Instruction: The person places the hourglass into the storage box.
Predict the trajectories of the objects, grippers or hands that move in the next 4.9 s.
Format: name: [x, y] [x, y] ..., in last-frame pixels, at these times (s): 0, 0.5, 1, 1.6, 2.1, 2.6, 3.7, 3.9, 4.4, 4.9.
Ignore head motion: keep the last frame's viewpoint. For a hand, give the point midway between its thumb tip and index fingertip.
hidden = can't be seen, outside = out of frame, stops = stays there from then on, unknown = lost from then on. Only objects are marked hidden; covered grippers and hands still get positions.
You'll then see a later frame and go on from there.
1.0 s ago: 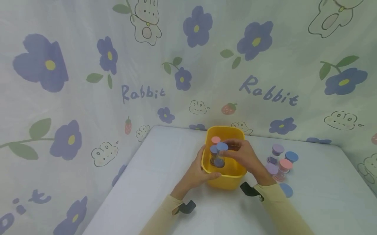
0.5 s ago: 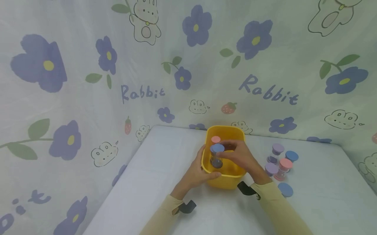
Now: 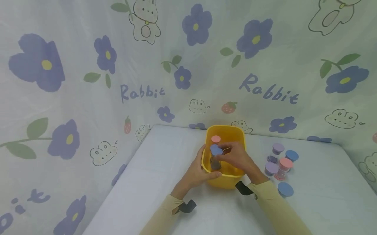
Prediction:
right hand: [209, 154] [208, 157] [207, 161] [206, 162] [207, 162] [210, 159] [273, 155] [280, 161] [287, 173] [284, 186]

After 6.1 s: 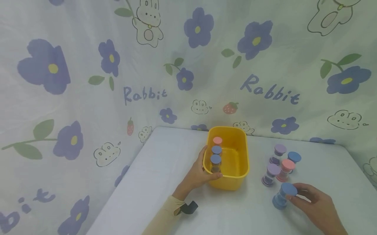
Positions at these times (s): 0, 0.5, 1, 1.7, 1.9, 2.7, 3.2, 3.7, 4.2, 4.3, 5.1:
blue hourglass: [284, 196] [286, 186] [283, 172] [267, 154] [262, 149] [234, 148] [224, 156] [218, 162] [217, 165] [217, 165] [217, 169]
right hand: [285, 192] [287, 183] [286, 169] [270, 147] [264, 142] [232, 142] [221, 150] [214, 158] [211, 165] [211, 165] [212, 169]

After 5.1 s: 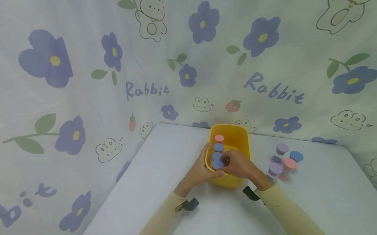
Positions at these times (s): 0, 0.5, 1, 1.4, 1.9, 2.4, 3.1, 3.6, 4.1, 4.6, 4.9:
right hand: [212, 168] [212, 170] [213, 170] [215, 169] [237, 149] [266, 150] [273, 151] [272, 155] [269, 160] [270, 165] [269, 166]

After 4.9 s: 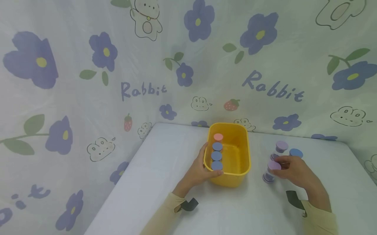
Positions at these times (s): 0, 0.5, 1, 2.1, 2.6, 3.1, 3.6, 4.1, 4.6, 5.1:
purple hourglass: [272, 172] [268, 168] [268, 159] [259, 139] [252, 137] [243, 135] [235, 135] [230, 133] [227, 134] [226, 139]
right hand: [267, 168] [263, 163] [266, 151] [256, 130] [249, 126] [240, 125] [231, 126] [226, 125] [223, 126] [221, 131]

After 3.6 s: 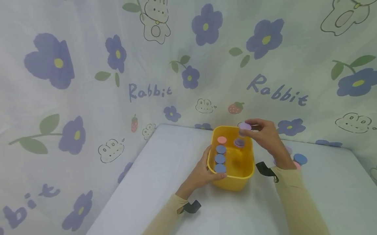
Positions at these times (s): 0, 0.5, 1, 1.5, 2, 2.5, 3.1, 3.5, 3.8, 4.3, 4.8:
purple hourglass: [242, 135] [237, 134] [233, 135] [232, 139] [231, 144] [232, 147] [232, 148] stops
right hand: [237, 127] [232, 126] [228, 127] [226, 133] [226, 139] [226, 144] [227, 146] [227, 147] [226, 146] [228, 139] [243, 128]

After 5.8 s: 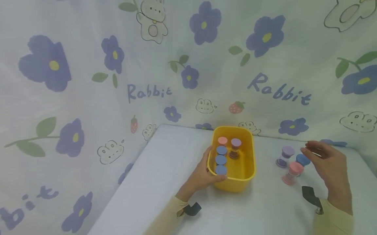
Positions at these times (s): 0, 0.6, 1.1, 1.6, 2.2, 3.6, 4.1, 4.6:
blue hourglass: [301, 163] [301, 163] [301, 163] [301, 163] [303, 164] [310, 152] [293, 149] [282, 147]
right hand: [300, 145] [309, 156] [305, 161] [302, 161] [302, 161] [312, 146] [295, 143] [283, 141]

